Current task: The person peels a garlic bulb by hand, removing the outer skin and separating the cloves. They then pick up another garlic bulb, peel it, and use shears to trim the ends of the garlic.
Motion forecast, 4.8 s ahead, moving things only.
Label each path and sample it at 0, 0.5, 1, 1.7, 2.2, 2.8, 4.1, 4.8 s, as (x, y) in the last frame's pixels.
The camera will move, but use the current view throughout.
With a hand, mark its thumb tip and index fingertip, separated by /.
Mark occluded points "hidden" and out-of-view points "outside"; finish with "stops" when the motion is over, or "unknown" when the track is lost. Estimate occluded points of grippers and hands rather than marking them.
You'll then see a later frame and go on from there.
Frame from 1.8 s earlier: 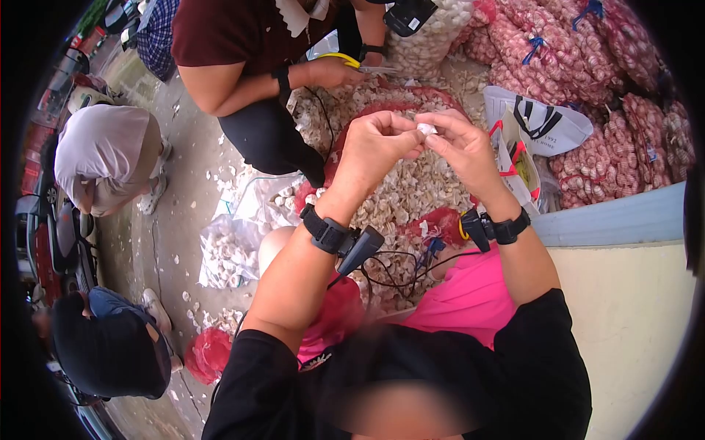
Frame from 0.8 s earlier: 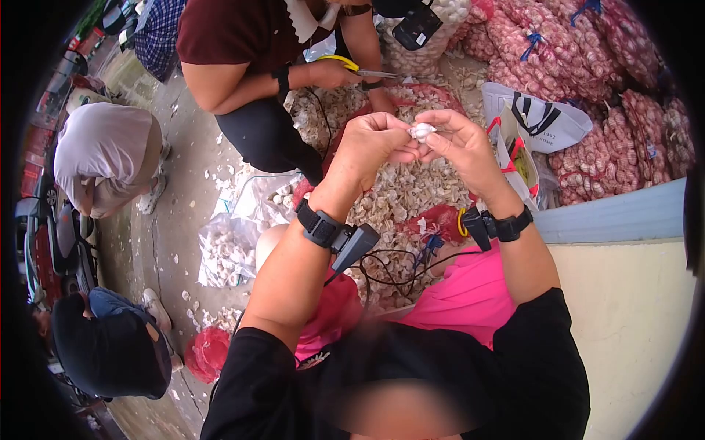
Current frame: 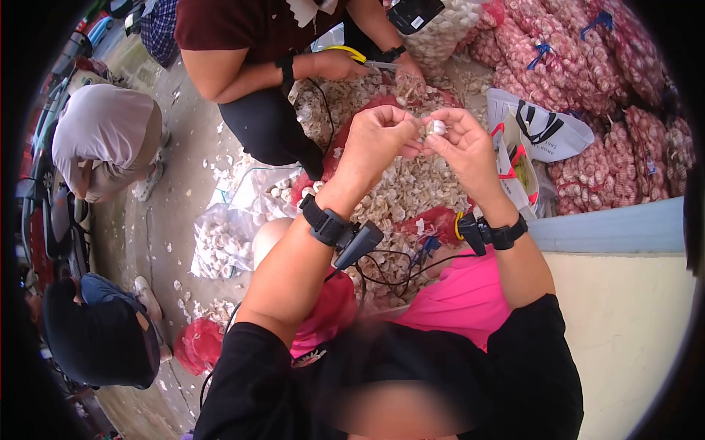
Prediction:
left hand: (423, 124)/(419, 128) (414, 128)/(410, 133) (417, 128)/(411, 131) (410, 127)/(401, 124) (426, 136)/(421, 135) (424, 118)/(418, 105) (393, 165)/(391, 164) (393, 193)/(397, 202)
right hand: (432, 137)/(433, 116) (430, 137)/(427, 122) (430, 137)/(424, 121) (434, 135)/(427, 120) (417, 148)/(406, 145) (390, 160)/(387, 155) (415, 197)/(411, 196) (404, 195)/(401, 192)

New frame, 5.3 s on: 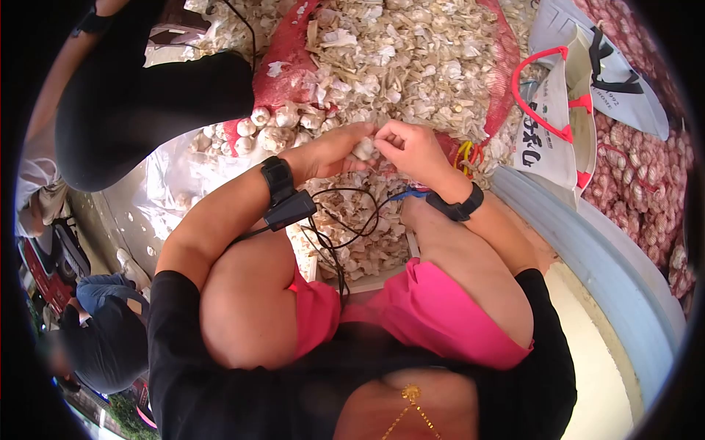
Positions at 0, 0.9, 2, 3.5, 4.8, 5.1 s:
small peeled white garlic: hidden hidden hidden (356, 133) (348, 165) (335, 170)
small garlic bulb with stem: (365, 147) (367, 142) (371, 133) (372, 109) (363, 163) (347, 158)
yellow and orange handled scissors: (465, 156) (468, 158) (413, 163) (422, 130) (426, 122) (481, 127)
left hand: (371, 125)/(382, 137) (375, 141)/(375, 143) (373, 136)/(380, 133) (367, 108)/(377, 112) (371, 152)/(374, 156) (362, 146)/(354, 163)
right hand: (379, 146)/(380, 141) (466, 156)/(481, 145) (398, 165)/(405, 139) (405, 133)/(416, 107) (425, 122)/(426, 108) (478, 124)/(487, 115)

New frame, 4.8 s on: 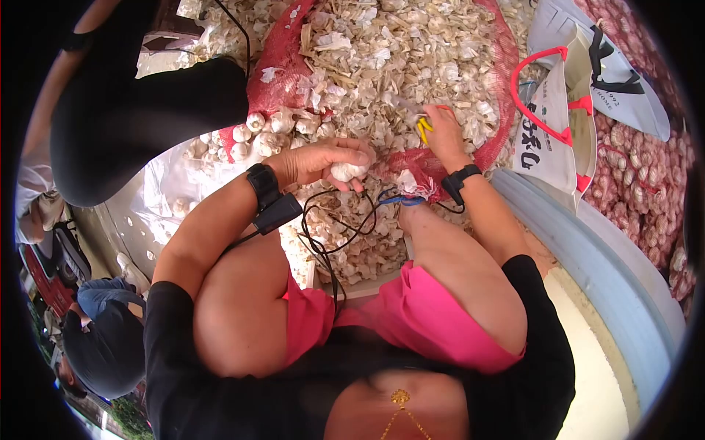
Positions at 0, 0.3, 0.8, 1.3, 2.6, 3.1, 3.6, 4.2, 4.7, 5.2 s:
small peeled white garlic: (343, 172) (329, 177) (324, 185) (316, 186) (350, 169) hidden hidden hidden hidden hidden
small garlic bulb with stem: (358, 169) (342, 164) (340, 173) (332, 178) hidden hidden hidden hidden hidden hidden
small papery garlic bulb: hidden hidden hidden hidden (373, 124) (351, 117) (327, 131) hidden hidden hidden
yellow and orange handled scissors: (423, 125) (479, 129) (461, 129) (473, 93) (400, 144) (400, 152) (452, 104) (479, 89) (385, 130) (393, 142)
left hand: (365, 159)/(368, 162) (357, 152)/(349, 169) (357, 162)/(357, 176) (343, 175)/(352, 175) (385, 127)/(385, 116) (367, 126)/(361, 120) (330, 146)/(330, 117) (301, 129)/(314, 117) (359, 137)/(363, 109) (354, 128)/(355, 114)
right hand: (422, 125)/(423, 111) (476, 127)/(485, 117) (460, 125)/(468, 116) (474, 97)/(481, 84) (389, 139)/(403, 114) (385, 162)/(396, 129) (448, 102)/(455, 87) (473, 88)/(486, 80) (376, 140)/(377, 119) (382, 152)/(393, 120)

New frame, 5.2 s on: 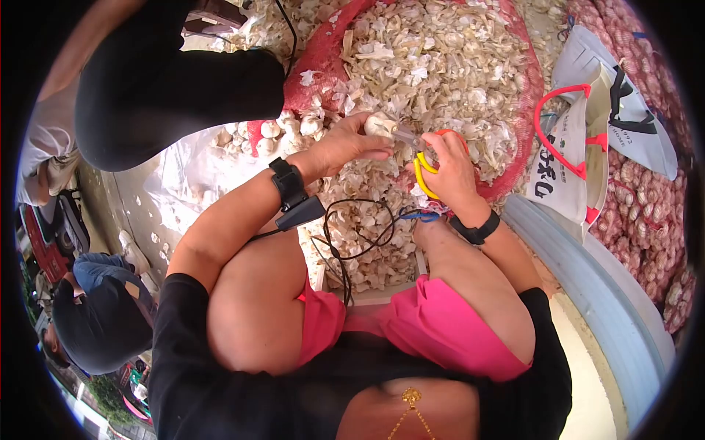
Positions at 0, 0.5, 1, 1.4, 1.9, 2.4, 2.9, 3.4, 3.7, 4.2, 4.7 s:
large white garlic bulb: (380, 128) (380, 136) (375, 143) (383, 137) (430, 183) outside outside (361, 351) (343, 325) (354, 329) (355, 343)
yellow and orange handled scissors: (426, 158) (430, 174) (470, 176) stops
left hand: (390, 140)/(391, 127) (388, 143)/(390, 129) (388, 139)/(388, 138) (380, 113)/(397, 123) (458, 265)/(489, 82) unknown
right hand: (412, 166)/(426, 137) (417, 172)/(432, 149) (475, 173)/(484, 167) (440, 119)/(439, 105) (517, 218)/(542, 211) unknown

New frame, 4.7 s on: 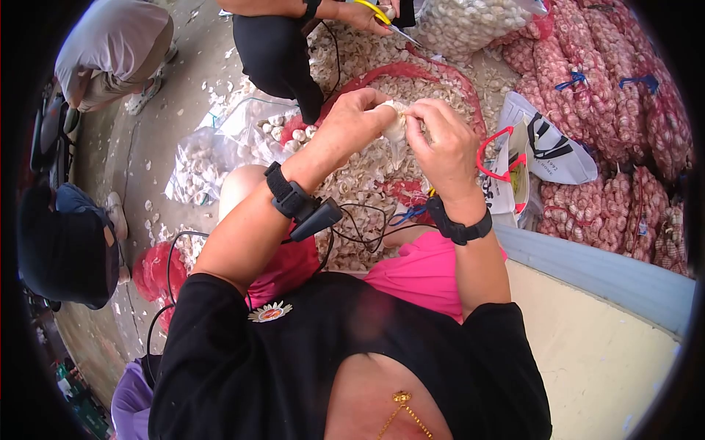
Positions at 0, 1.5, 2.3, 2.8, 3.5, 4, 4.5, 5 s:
large white garlic bulb: (392, 120) (400, 109) (420, 115) (418, 120) (439, 109) (425, 116) (434, 106) (436, 108)
left hand: (390, 113)/(391, 109) (386, 91)/(400, 87) (402, 110)/(399, 105) (398, 110)/(396, 105) (410, 94)/(410, 92) (408, 102)/(401, 96) (385, 87)/(396, 92) (424, 102)/(423, 113)
right hand: (415, 115)/(417, 112) (429, 105)/(429, 88) (398, 126)/(421, 93) (395, 130)/(418, 98) (423, 120)/(443, 85) (412, 126)/(422, 90) (454, 121)/(447, 84) (429, 116)/(439, 84)

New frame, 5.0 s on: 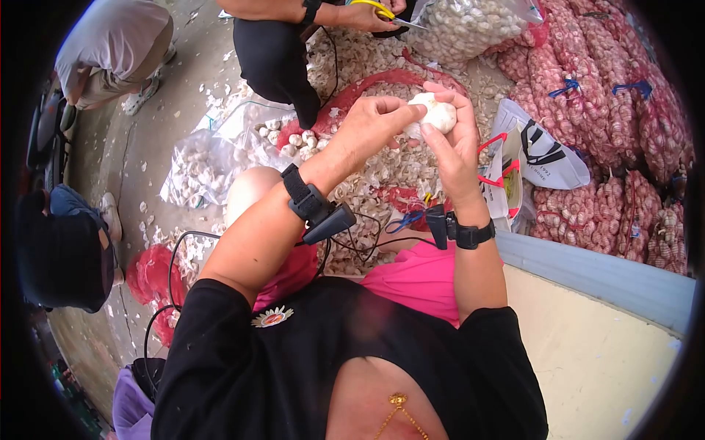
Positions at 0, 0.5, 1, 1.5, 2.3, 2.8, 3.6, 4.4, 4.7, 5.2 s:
large white garlic bulb: (435, 115) (424, 119) (430, 133) (419, 120) (438, 139) (447, 148) hidden (416, 122) (428, 122) (443, 117)
left hand: (424, 109)/(422, 120) (408, 121)/(413, 116) (402, 129)/(408, 125) (431, 128)/(407, 122) (444, 167)/(422, 168) (450, 161)/(431, 153) (465, 191)/(448, 181) (423, 126)/(414, 131) (412, 117)/(418, 116) (418, 131)/(419, 132)
right hand: (429, 123)/(438, 93) (426, 119)/(423, 93) (442, 116)/(422, 120) (455, 108)/(422, 100) (191, 245)/(162, 203) (218, 361)/(204, 357) (232, 151)/(228, 143) (423, 110)/(416, 98) (442, 108)/(421, 97) (465, 106)/(442, 104)

